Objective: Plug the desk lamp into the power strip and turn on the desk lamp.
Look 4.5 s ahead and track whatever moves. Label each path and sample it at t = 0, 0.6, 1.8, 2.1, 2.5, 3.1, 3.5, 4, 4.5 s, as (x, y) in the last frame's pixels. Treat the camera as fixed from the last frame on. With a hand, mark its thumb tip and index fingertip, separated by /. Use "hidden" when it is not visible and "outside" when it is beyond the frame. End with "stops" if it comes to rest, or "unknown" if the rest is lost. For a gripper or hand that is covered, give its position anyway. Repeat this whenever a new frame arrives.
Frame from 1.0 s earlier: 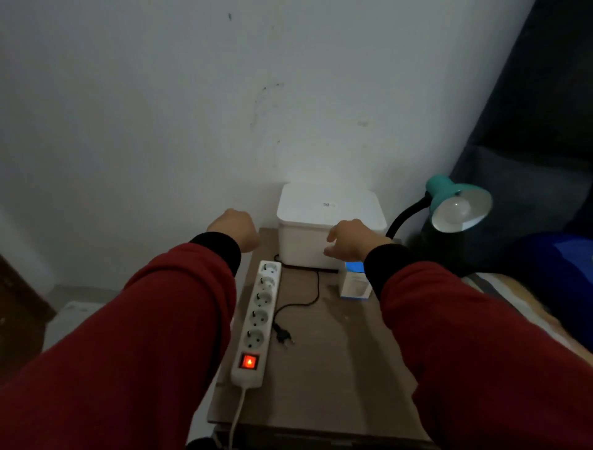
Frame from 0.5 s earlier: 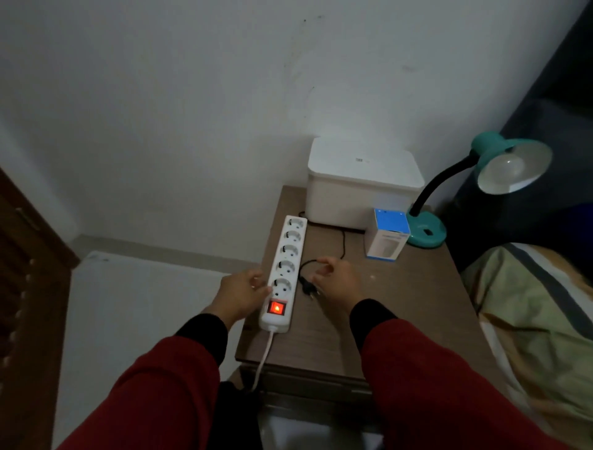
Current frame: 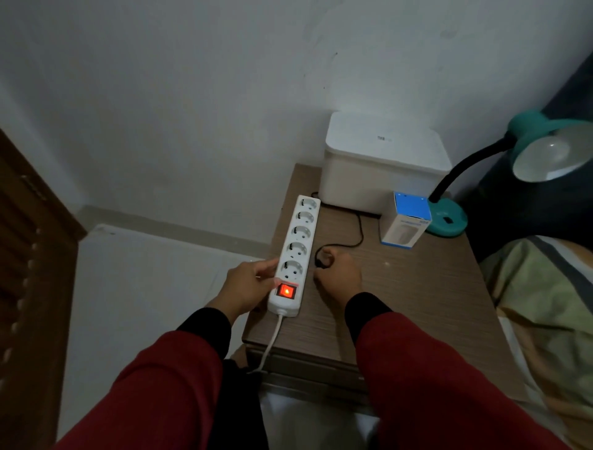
black lamp plug with cord: (322, 264) (313, 254) (294, 266) stops
left hand: (280, 280)/(281, 256) (278, 279)/(279, 258) (283, 277)/(280, 257) (283, 275)/(281, 257) (283, 277)/(282, 257) (285, 269)/(282, 265) (295, 243)/(279, 231) (387, 188)/(373, 182) (474, 217)/(457, 206)
right hand: (316, 269)/(321, 250) (314, 253)/(315, 226) (288, 264)/(293, 255) (288, 264)/(294, 257) (292, 264)/(292, 260) (310, 270)/(301, 238) (349, 253)/(361, 238) (469, 218)/(477, 203) (484, 228)/(482, 221)

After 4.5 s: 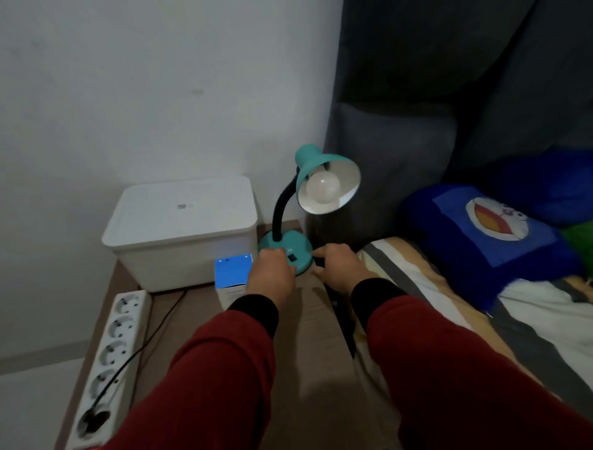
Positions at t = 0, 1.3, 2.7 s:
left hand: (293, 263)/(279, 252) (292, 294)/(279, 269) (292, 295)/(279, 271)
right hand: (309, 269)/(310, 256) (299, 279)/(297, 259) (296, 275)/(291, 255)

